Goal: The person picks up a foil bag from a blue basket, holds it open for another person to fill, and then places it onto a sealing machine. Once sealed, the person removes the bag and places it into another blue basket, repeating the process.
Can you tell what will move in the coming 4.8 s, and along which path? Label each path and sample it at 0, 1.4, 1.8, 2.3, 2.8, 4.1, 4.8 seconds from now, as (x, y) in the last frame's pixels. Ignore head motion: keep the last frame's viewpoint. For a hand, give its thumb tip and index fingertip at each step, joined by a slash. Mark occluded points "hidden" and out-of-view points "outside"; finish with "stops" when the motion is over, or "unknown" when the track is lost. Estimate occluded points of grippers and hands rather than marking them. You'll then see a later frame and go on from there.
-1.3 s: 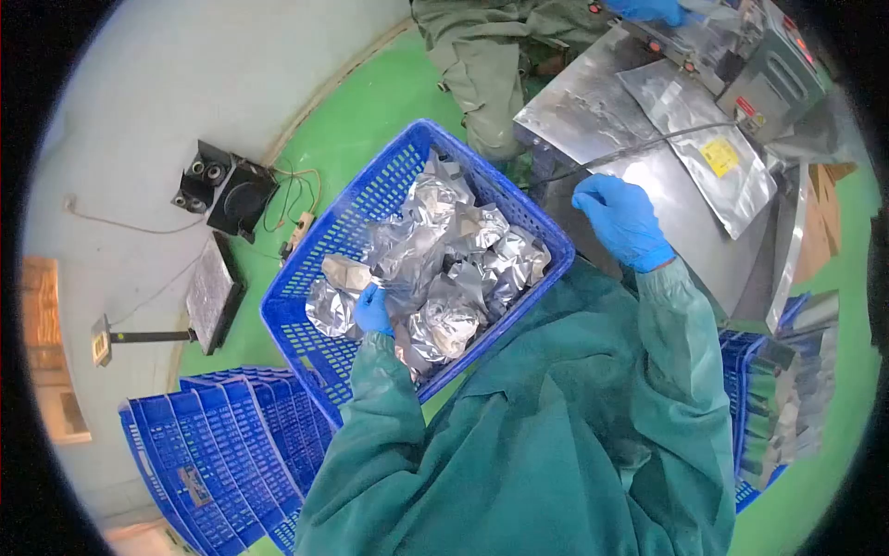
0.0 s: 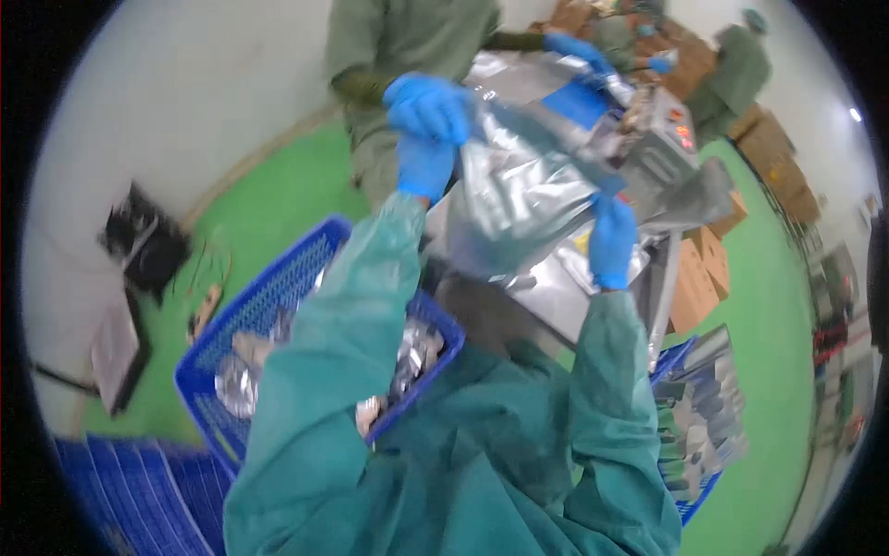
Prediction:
silver foil bag: (517, 190) (598, 104) (598, 104) (598, 104) hidden hidden hidden
silver foil bag: hidden (404, 272) (500, 240) (573, 189) (556, 210) hidden (613, 58)
silver foil bag: hidden hidden hidden hidden (302, 431) (282, 408) (531, 202)
left hand: (452, 126)/(444, 116) (347, 249)/(349, 233) (481, 143)/(476, 138) (530, 91)/(527, 89) (272, 421)/(253, 418) (230, 394)/(218, 399) (513, 95)/(524, 111)
right hand: (603, 201)/(599, 203) (448, 283)/(439, 263) (530, 244)/(521, 239) (622, 218)/(623, 215) (627, 205)/(621, 208) (374, 397)/(365, 371) (589, 218)/(588, 210)

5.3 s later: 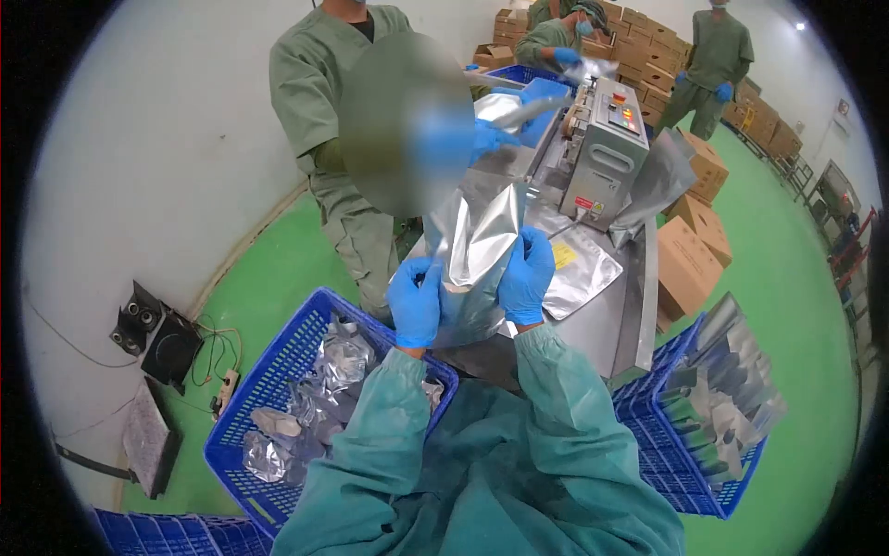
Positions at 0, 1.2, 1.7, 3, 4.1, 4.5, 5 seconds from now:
silver foil bag: hidden (339, 484) (299, 468) (473, 228) hidden hidden hidden
silver foil bag: (370, 461) (370, 461) (370, 461) hidden (362, 462) (319, 454) (380, 242)
left hand: (428, 266)/(425, 260) (315, 460)/(309, 455) (256, 457)/(258, 457) (417, 218)/(422, 216) (349, 452)/(341, 452) (286, 436)/(283, 442) (307, 204)/(309, 182)
right hand: (519, 236)/(517, 236) (546, 233)/(548, 221) (394, 385)/(393, 373) (554, 235)/(552, 235) (517, 249)/(523, 243) (408, 335)/(408, 331) (458, 262)/(458, 241)

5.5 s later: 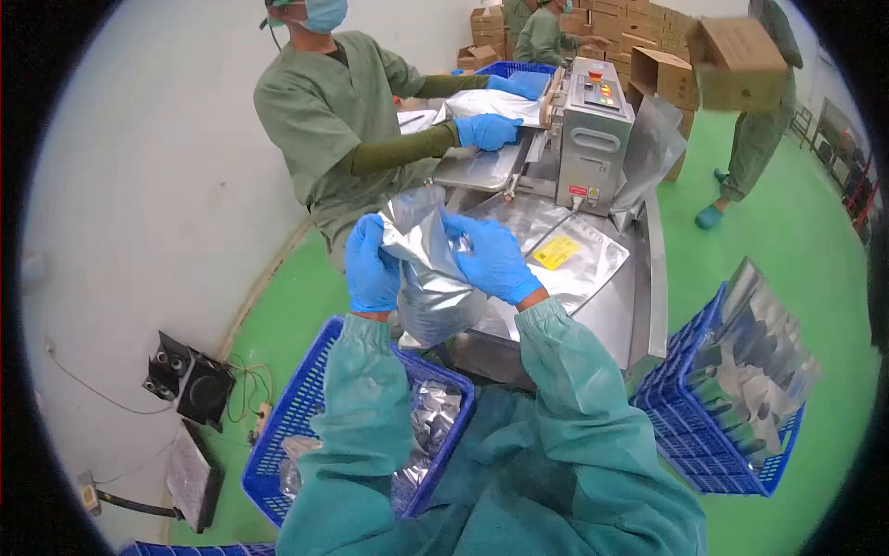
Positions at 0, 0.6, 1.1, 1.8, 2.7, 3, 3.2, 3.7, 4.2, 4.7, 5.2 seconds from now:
silver foil bag: (431, 264) (450, 230) (453, 256) (446, 222) (468, 219) (465, 221) (468, 219) (459, 215) (459, 182) (437, 133) (437, 133)
silver foil bag: hidden hidden hidden hidden (398, 479) (393, 488) (396, 473) (392, 484) (397, 470) (347, 397) (430, 232)
left hand: (374, 221)/(386, 225) (362, 165)/(375, 186) (364, 444)/(362, 437) (387, 455)/(393, 449) (378, 453)/(375, 455) (387, 472)/(389, 468) (379, 462)/(382, 459) (381, 470)/(384, 471) (367, 458)/(365, 458) (257, 342)/(263, 348) (363, 198)/(367, 201)
right hand: (460, 247)/(449, 218) (510, 207)/(509, 208) (499, 210)/(504, 201) (498, 215)/(498, 209) (503, 215)/(505, 210) (497, 222)/(501, 216) (499, 219)/(500, 219) (496, 215)/(496, 212) (503, 217)/(510, 211) (437, 264)/(435, 265) (480, 242)/(488, 227)

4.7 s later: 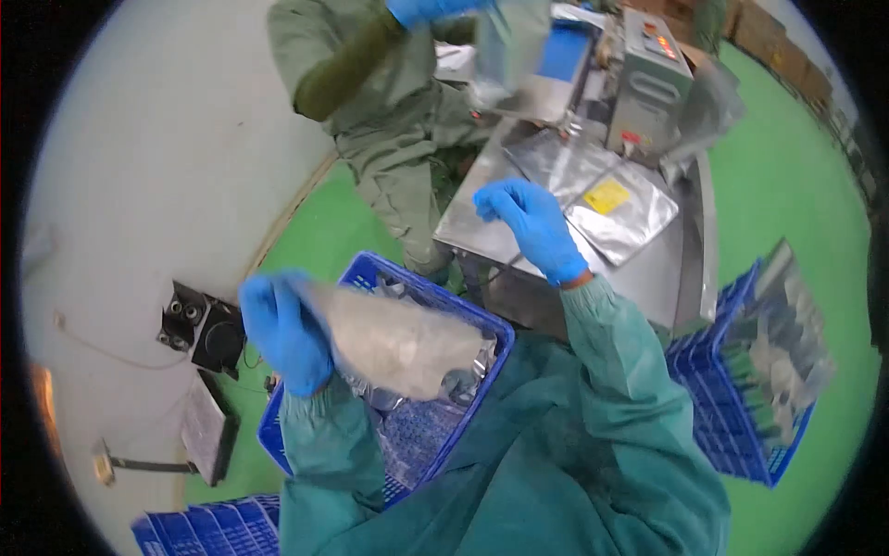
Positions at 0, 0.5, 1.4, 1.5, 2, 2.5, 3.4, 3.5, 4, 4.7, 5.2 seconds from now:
silver foil bag: (400, 343) (498, 153) (506, 176) (513, 187) (536, 144) (536, 122) (534, 53) (534, 53) (534, 53) hidden hidden
silver foil bag: hidden hidden hidden (419, 368) (444, 379) (446, 375) (453, 167) (481, 151) (509, 167) hidden hidden
left hand: (283, 278)/(290, 286) (415, 114)/(417, 119) (415, 152)/(414, 149) (388, 201)/(390, 199) (434, 357)/(428, 359) (432, 369)/(425, 372) (296, 113)/(329, 107) (332, 96)/(362, 94) (439, 158)/(446, 165) (418, 345)/(426, 336) (450, 376)/(455, 369)
right hand: (501, 190)/(495, 193) (546, 172)/(554, 158) (578, 170)/(574, 176) (574, 167)/(572, 176) (581, 161)/(576, 163) (545, 180)/(546, 185) (512, 184)/(510, 177) (544, 156)/(538, 154) (560, 162)/(560, 164) (595, 153)/(584, 156) (588, 164)/(583, 167)

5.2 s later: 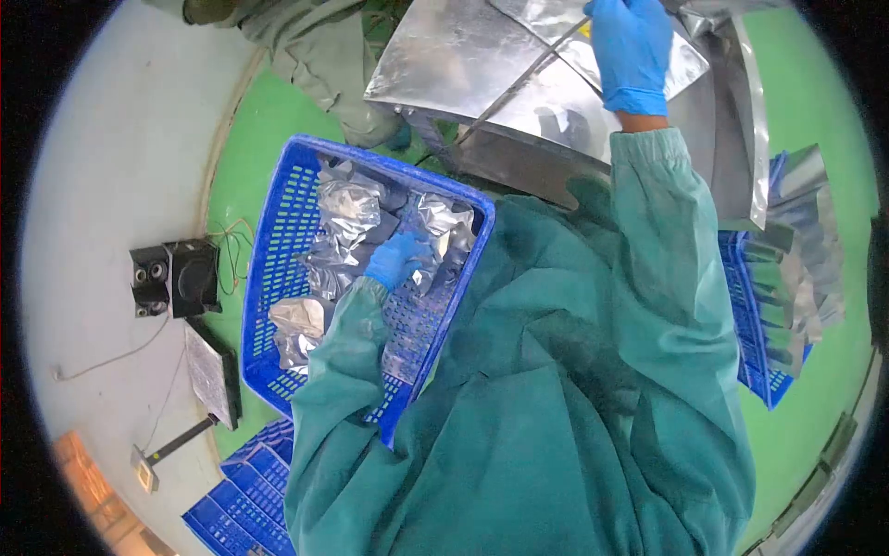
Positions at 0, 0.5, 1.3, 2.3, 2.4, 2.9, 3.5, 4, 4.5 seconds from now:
silver foil bag: (433, 259) (433, 256) outside hidden hidden hidden hidden hidden hidden
silver foil bag: (446, 222) (446, 222) (446, 222) (446, 222) (451, 221) (442, 223) (442, 230) (368, 235) outside
left hand: (423, 263)/(429, 254) (380, 251)/(382, 248) unknown
right hand: outside outside outside outside outside outside outside (489, 121)/(452, 114) outside

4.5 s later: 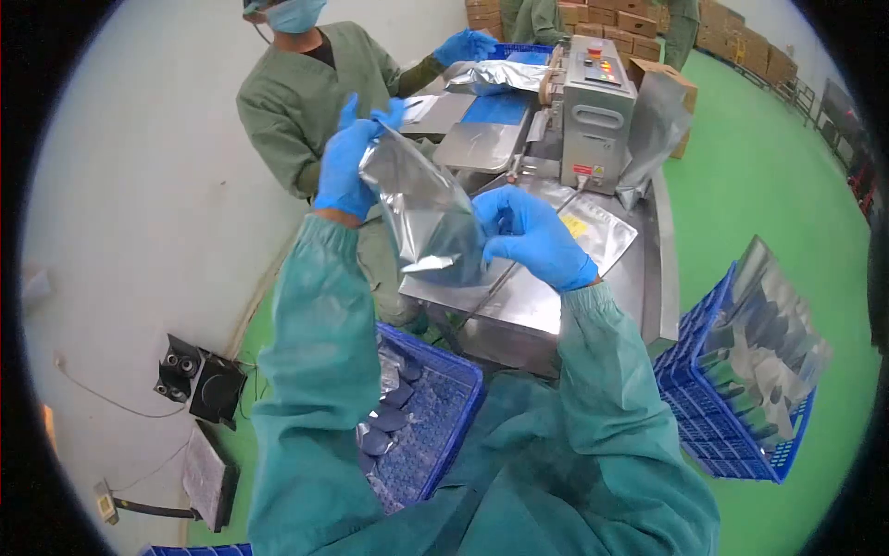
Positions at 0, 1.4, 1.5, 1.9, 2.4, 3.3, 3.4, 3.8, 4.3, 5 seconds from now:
silver foil bag: (428, 211) (459, 203) (459, 213) (461, 235) (443, 215) (386, 151) (376, 141) (376, 141) hidden hidden
silver foil bag: (316, 477) (316, 477) (316, 477) (316, 477) (307, 480) (404, 213) (440, 207) (476, 221) (441, 195) (386, 112)
left hand: (385, 122)/(398, 118) (413, 185)/(412, 183) (404, 187)/(404, 187) (318, 403)/(305, 391) (317, 477)/(316, 480) (345, 210)/(319, 196) (384, 202)/(366, 187) (437, 232)/(437, 221) (382, 227)/(384, 220) (352, 453)/(340, 463)
right hand: (489, 246)/(477, 215) (548, 183)/(548, 189) (547, 184)/(547, 191) (512, 184)/(524, 183) (484, 213)/(485, 200) (473, 215)/(473, 194) (502, 209)/(500, 190) (508, 221)/(506, 213) (526, 208)/(523, 207) (521, 224)/(522, 217)

